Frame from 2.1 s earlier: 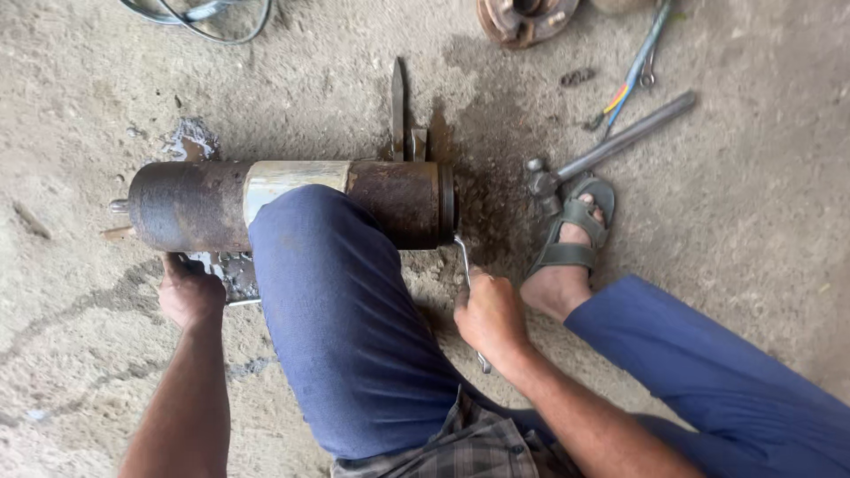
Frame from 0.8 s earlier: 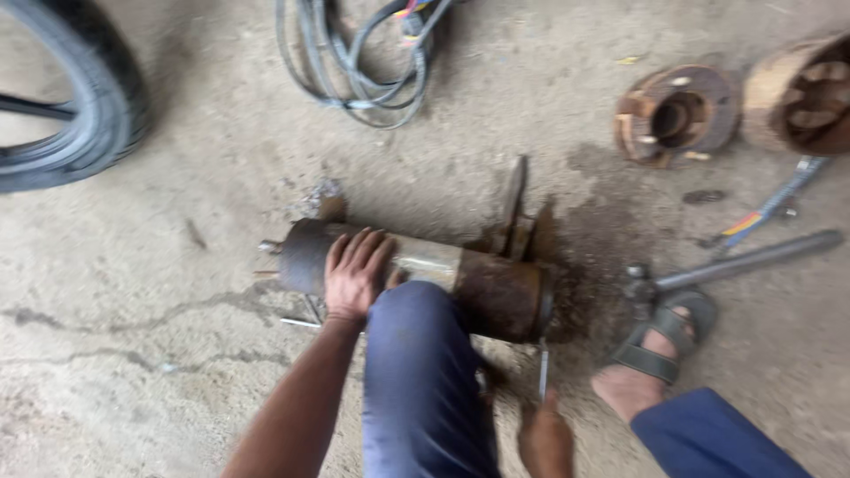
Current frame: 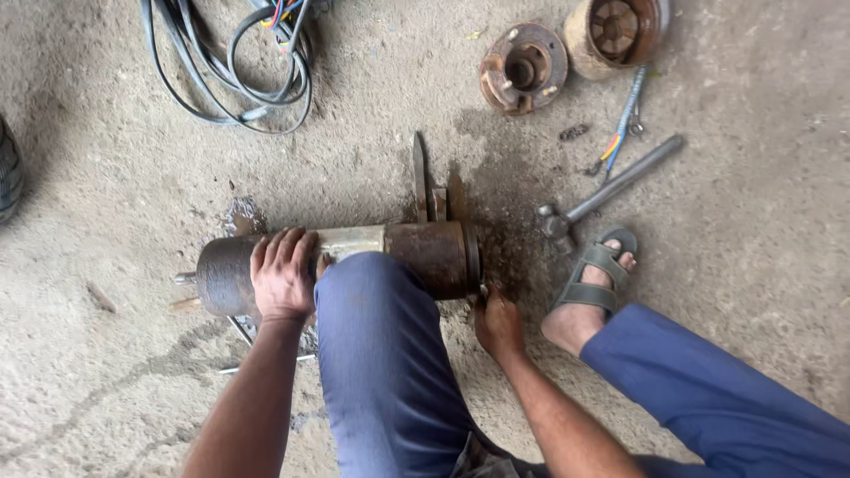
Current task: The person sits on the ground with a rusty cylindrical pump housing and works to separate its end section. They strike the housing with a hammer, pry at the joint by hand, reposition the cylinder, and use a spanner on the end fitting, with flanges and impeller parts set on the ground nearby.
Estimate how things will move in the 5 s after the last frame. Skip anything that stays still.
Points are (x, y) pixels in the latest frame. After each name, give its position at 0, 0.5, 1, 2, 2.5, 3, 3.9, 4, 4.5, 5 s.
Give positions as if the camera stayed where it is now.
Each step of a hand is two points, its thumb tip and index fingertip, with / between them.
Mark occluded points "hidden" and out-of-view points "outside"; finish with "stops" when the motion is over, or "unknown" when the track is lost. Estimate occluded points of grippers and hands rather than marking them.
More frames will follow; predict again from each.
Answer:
steel ring spanner: (489, 316) (488, 318) (492, 341) (508, 346) (500, 348) (511, 318) (520, 340) (509, 346) (478, 325) (522, 340)
right hand: (477, 295)/(486, 277) (480, 306)/(494, 275) (474, 311)/(491, 297) (484, 306)/(491, 308) (479, 310)/(488, 304) (491, 288)/(496, 284) (500, 324)/(503, 328) (489, 314)/(493, 313) (474, 287)/(481, 279) (502, 318)/(507, 304)

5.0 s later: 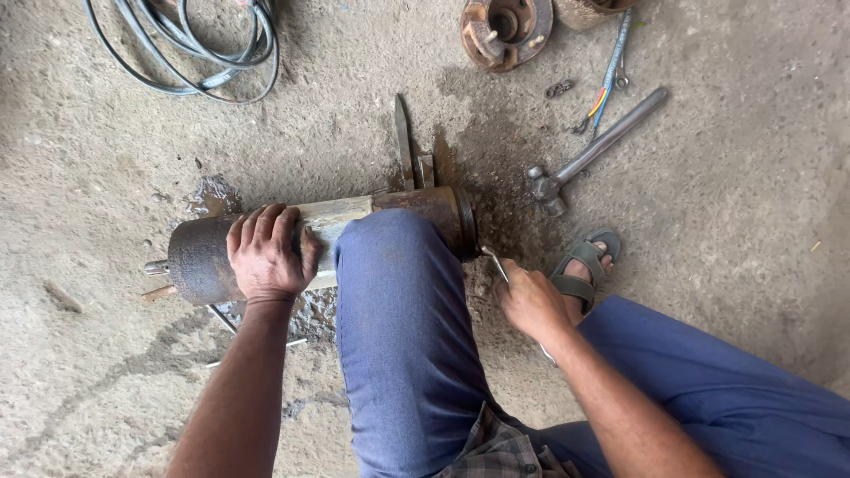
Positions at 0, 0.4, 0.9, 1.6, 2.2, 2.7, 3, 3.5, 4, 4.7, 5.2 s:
steel ring spanner: (521, 304) (515, 301) (480, 281) (486, 285) (490, 286) (496, 296) (480, 312) (524, 302) (481, 277) (525, 257) (516, 261)
right hand: (499, 284)/(503, 270) (500, 278)/(501, 281) (469, 262)/(479, 248) (474, 271)/(484, 250) (477, 274)/(490, 246) (479, 281)/(479, 268) (475, 285)/(477, 281) (494, 270)/(499, 272) (463, 259)/(474, 252) (497, 241)/(498, 230) (502, 255)/(500, 238)

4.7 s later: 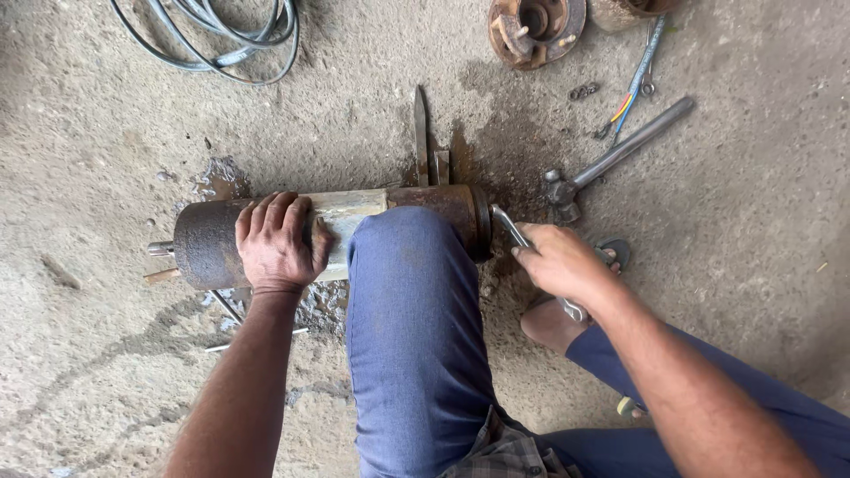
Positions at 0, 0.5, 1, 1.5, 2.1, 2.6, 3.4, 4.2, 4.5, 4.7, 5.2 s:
steel ring spanner: (539, 263) (529, 266) (526, 272) (522, 276) (500, 248) (497, 243) (496, 258) (559, 237) (545, 217) (537, 196) (534, 196)
right hand: (512, 245)/(513, 234) (515, 259)/(513, 242) (514, 290)/(516, 280) (520, 301)/(524, 290) (472, 242)/(480, 237) (480, 251)/(481, 237) (494, 273)/(503, 264) (560, 250)/(576, 251) (554, 227)/(571, 221) (545, 202)/(557, 196) (540, 199)/(557, 198)

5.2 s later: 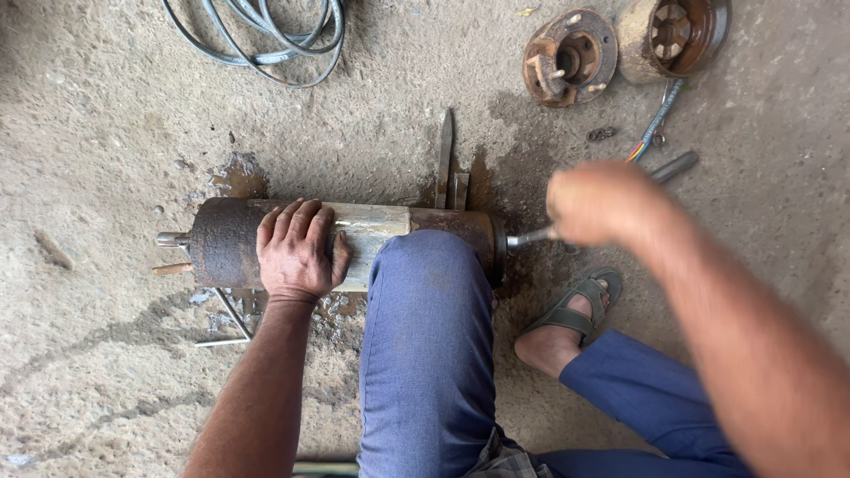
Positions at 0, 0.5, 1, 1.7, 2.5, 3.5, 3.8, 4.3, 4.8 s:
steel ring spanner: (555, 232) (507, 276) (507, 263) (524, 272) (560, 245) (508, 261) (504, 261) (508, 294) (492, 297)
left hand: (343, 233)/(328, 207) (342, 233)/(327, 206) (340, 232)/(328, 206) (344, 234)/(329, 206) (344, 232)/(327, 207) (343, 235)/(327, 207) (341, 231)/(328, 207) (338, 224)/(322, 205) (330, 220)/(305, 205)
right hand: (561, 236)/(577, 237) (492, 294)/(510, 269) (491, 262)/(498, 240) (518, 268)/(519, 276) (568, 251)/(576, 257) (489, 267)/(490, 253) (497, 268)/(498, 245) (504, 300)/(506, 297) (498, 316)/(493, 305)

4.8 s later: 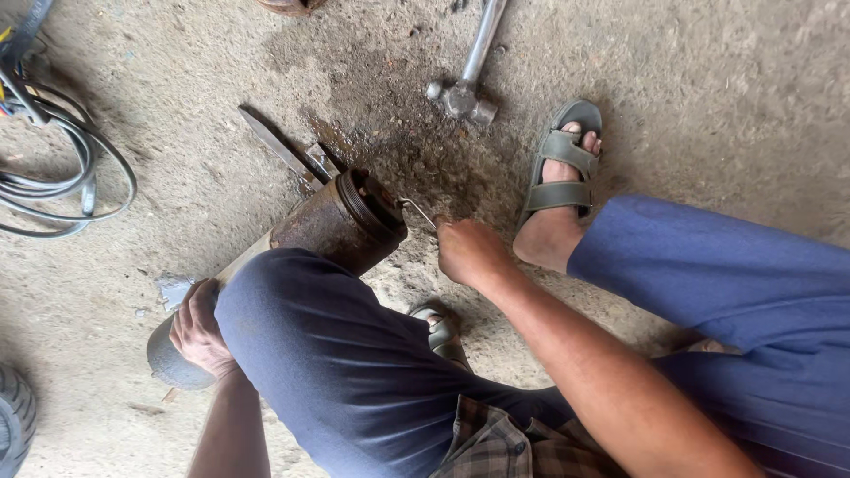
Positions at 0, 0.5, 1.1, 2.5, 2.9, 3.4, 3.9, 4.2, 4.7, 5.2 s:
steel ring spanner: (441, 231) (436, 237) (433, 239) (436, 231) (435, 233) (429, 219) (431, 229) stops
left hand: (231, 286)/(214, 285) (234, 284)/(217, 285) (237, 294)/(214, 289) (227, 295)/(211, 280) (226, 291)/(213, 279) (227, 288)/(213, 281) (217, 281)/(209, 281) (200, 274)/(208, 272) (208, 277)/(210, 277) (206, 272)/(206, 269)
right hand: (457, 246)/(452, 236) (452, 253)/(449, 244) (451, 251)/(442, 229) (430, 230)/(435, 215) (430, 231)/(433, 216) (431, 216)/(441, 217) (418, 230)/(427, 236) (418, 232)/(429, 241) (426, 235)/(434, 234) (423, 228)/(432, 220)

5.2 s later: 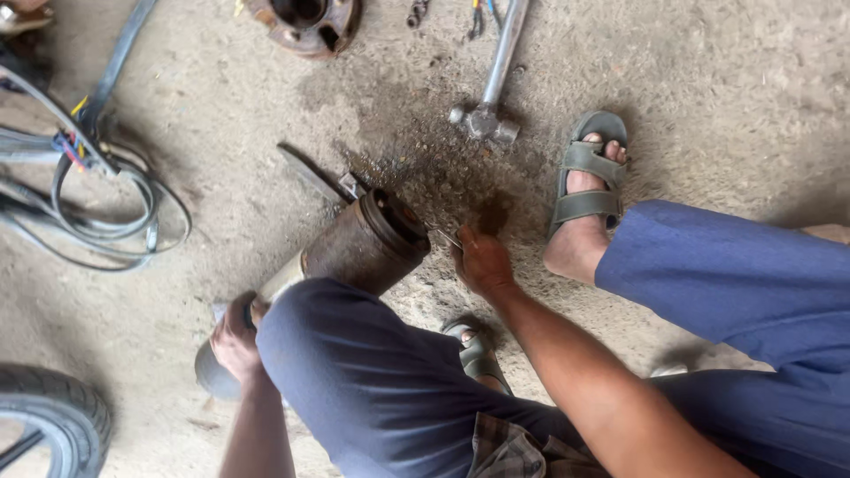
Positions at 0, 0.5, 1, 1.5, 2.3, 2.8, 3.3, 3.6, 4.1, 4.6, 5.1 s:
steel ring spanner: (461, 248) (455, 247) (460, 247) (460, 243) (480, 237) (470, 241) (467, 236) (469, 254) (468, 252) (463, 252) (476, 266)
right hand: (453, 246)/(461, 237) (448, 247)/(455, 243) (452, 242)/(457, 226) (446, 240)/(455, 243) (461, 233)/(466, 236) (478, 256)/(483, 256) (454, 232)/(465, 242) (466, 250)/(479, 260) (465, 251)/(467, 240) (452, 250)/(458, 231) (466, 252)/(473, 247)

